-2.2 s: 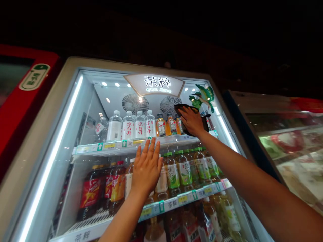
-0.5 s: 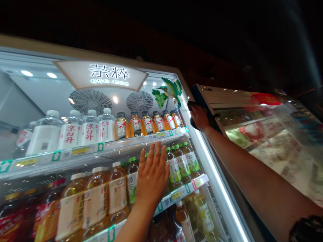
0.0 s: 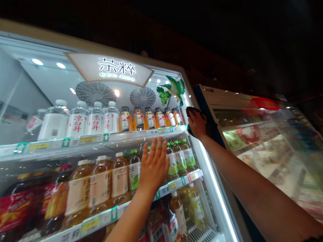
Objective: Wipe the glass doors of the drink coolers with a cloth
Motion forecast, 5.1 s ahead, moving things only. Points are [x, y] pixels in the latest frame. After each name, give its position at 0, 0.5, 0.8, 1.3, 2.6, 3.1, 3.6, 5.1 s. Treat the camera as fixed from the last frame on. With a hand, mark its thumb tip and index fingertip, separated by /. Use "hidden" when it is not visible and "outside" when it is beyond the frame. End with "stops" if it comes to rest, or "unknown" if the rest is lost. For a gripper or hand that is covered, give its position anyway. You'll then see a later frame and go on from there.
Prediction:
dark gray cleaning cloth: [196, 121] [189, 124] [174, 139] [148, 142] [118, 140] [47, 158] outside outside
left hand: [169, 158]/[168, 141] [147, 166]/[146, 145] [140, 170]/[138, 148] [107, 184]/[105, 160] outside outside outside unknown
right hand: [189, 119]/[188, 111] [179, 120]/[178, 112] [164, 147]/[156, 138] [138, 152]/[129, 141] [98, 138]/[99, 124] [7, 169]/[6, 151] outside outside

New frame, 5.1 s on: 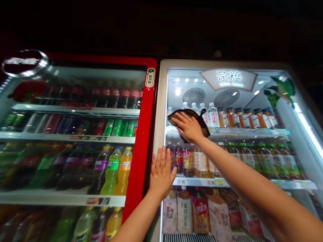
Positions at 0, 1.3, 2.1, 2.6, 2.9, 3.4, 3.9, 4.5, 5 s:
dark gray cleaning cloth: [190, 124] [235, 147] [270, 128] [286, 130] [315, 146] outside outside outside outside
left hand: [175, 168]/[170, 151] [213, 168]/[211, 150] [245, 166]/[246, 149] [264, 164]/[269, 147] [271, 169]/[278, 152] [292, 173]/[300, 155] [320, 179]/outside [322, 184]/outside [301, 178]/[304, 160]
right hand: [178, 129]/[173, 121] [220, 147]/[215, 137] [253, 126]/[248, 117] [271, 129]/[264, 120] [295, 142]/[288, 131] outside/[318, 133] [322, 129]/[319, 119] outside outside/[321, 126]

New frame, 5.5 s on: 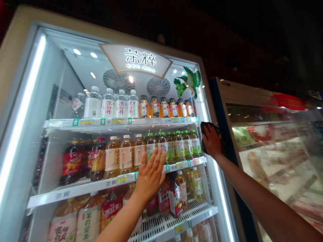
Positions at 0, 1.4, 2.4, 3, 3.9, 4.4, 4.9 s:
dark gray cleaning cloth: [210, 137] [145, 144] [117, 141] [84, 149] [10, 155] outside outside
left hand: [167, 170]/[168, 153] [114, 184]/[110, 163] [40, 216]/[29, 191] outside outside outside outside
right hand: [203, 134]/[202, 125] [131, 146]/[128, 133] [100, 137]/[103, 122] [62, 147]/[64, 130] outside outside outside

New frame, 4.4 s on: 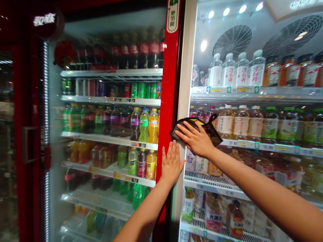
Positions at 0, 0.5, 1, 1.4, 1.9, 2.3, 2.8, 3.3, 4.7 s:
dark gray cleaning cloth: [197, 133] [196, 155] [210, 121] [218, 123] [243, 123] [257, 122] [285, 122] [319, 122] outside
left hand: [185, 159]/[178, 144] [183, 179]/[177, 163] [187, 151]/[180, 134] [193, 147]/[190, 130] [206, 144]/[204, 127] [217, 144]/[220, 129] [239, 145]/[242, 128] [259, 146]/[266, 129] [322, 156]/outside
right hand: [184, 142]/[176, 132] [184, 165]/[175, 156] [193, 127]/[189, 114] [202, 127]/[198, 115] [225, 123]/[224, 109] [236, 124]/[233, 111] [261, 121]/[260, 107] [291, 120]/[291, 105] outside

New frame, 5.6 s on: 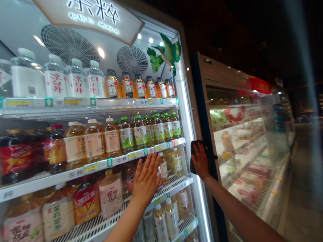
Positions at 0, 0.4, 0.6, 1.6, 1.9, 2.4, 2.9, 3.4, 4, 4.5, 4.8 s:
dark gray cleaning cloth: [198, 157] [188, 165] [195, 158] [145, 181] [115, 184] [113, 187] [85, 201] [66, 211] [6, 217] outside outside
left hand: [160, 173]/[160, 157] [159, 177]/[157, 161] [152, 185]/[148, 167] [113, 205]/[106, 186] [135, 184]/[128, 164] [134, 195]/[130, 174] [110, 204]/[110, 183] [92, 219]/[93, 194] [48, 220]/[38, 194] [38, 224]/[33, 194] outside
right hand: [194, 154]/[195, 143] [181, 165]/[175, 155] [187, 158]/[185, 147] [134, 185]/[131, 168] [141, 169]/[139, 151] [145, 173]/[138, 168] [129, 185]/[119, 174] [129, 187]/[120, 176] [102, 215]/[86, 205] [99, 219]/[85, 208] [97, 223]/[84, 209]

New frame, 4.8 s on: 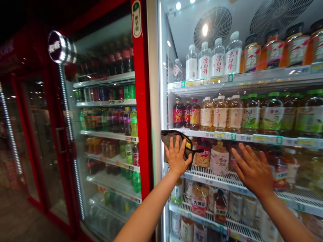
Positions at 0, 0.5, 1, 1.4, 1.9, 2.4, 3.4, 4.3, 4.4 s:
dark gray cleaning cloth: [177, 148] [159, 154] [159, 159] [172, 140] [182, 140] [193, 141] [216, 143] [240, 141] [246, 141]
left hand: [189, 152]/[185, 138] [170, 154]/[165, 143] [168, 160]/[163, 149] [183, 146]/[178, 133] [194, 146]/[189, 132] [208, 148]/[204, 133] [232, 149]/[230, 133] [253, 151]/[255, 133] [260, 148]/[261, 130]
right hand: [233, 163]/[232, 150] [234, 164]/[233, 152] [233, 163]/[232, 150] [233, 163]/[233, 151] [233, 163]/[233, 150] [238, 160]/[236, 148] [258, 164]/[260, 150] outside outside

